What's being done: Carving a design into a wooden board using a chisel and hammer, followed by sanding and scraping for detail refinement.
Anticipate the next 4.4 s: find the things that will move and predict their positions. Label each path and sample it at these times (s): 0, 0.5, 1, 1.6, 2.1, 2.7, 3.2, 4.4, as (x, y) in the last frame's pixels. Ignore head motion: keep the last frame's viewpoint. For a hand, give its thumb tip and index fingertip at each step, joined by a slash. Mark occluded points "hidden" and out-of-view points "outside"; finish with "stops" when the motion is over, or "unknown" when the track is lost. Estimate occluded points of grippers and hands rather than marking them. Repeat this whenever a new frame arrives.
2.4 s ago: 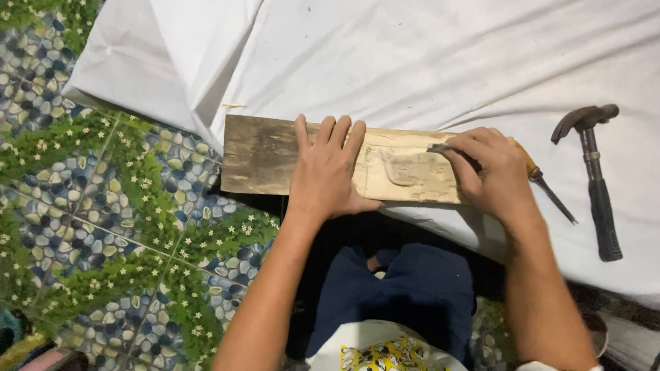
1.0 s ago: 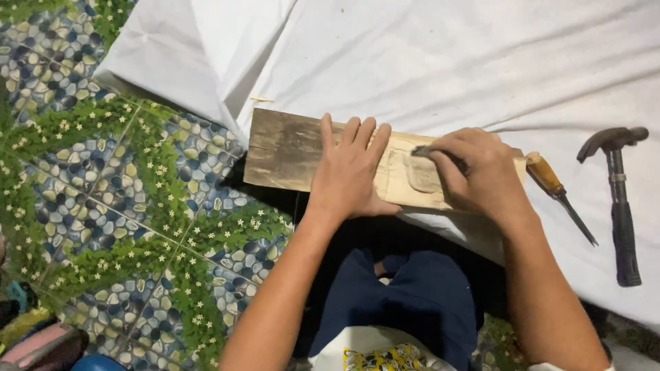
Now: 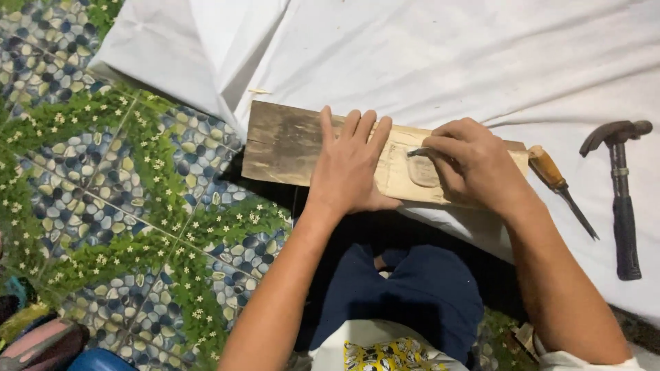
folded piece of gray sandpaper: (427, 154) (470, 157) (467, 158) (514, 165) (523, 160) (513, 150) (516, 179) (510, 178)
right hand: (440, 160)/(428, 146) (482, 163)/(472, 150) (471, 164)/(465, 152) (517, 167)/(516, 154) (519, 157)/(532, 154) (506, 149)/(512, 148) (513, 177)/(518, 181) (500, 173)/(507, 181)

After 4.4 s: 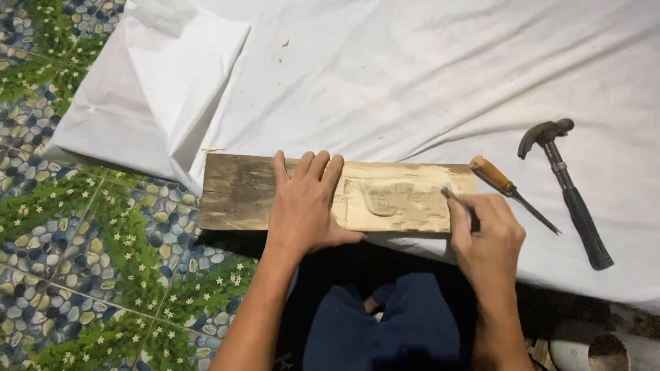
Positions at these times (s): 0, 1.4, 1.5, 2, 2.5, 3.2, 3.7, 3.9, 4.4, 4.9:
folded piece of gray sandpaper: (458, 202) (450, 192) (431, 189) (450, 193) (452, 195) (465, 207) (462, 223) (467, 204) (475, 199) (468, 231)
right hand: (448, 199)/(456, 205) (457, 194)/(453, 183) (437, 194)/(432, 183) (458, 200)/(455, 185) (457, 202)/(456, 191) (463, 205)/(467, 199) (455, 219)/(462, 226) (462, 198)/(465, 209) (465, 188)/(476, 207) (463, 227)/(469, 232)

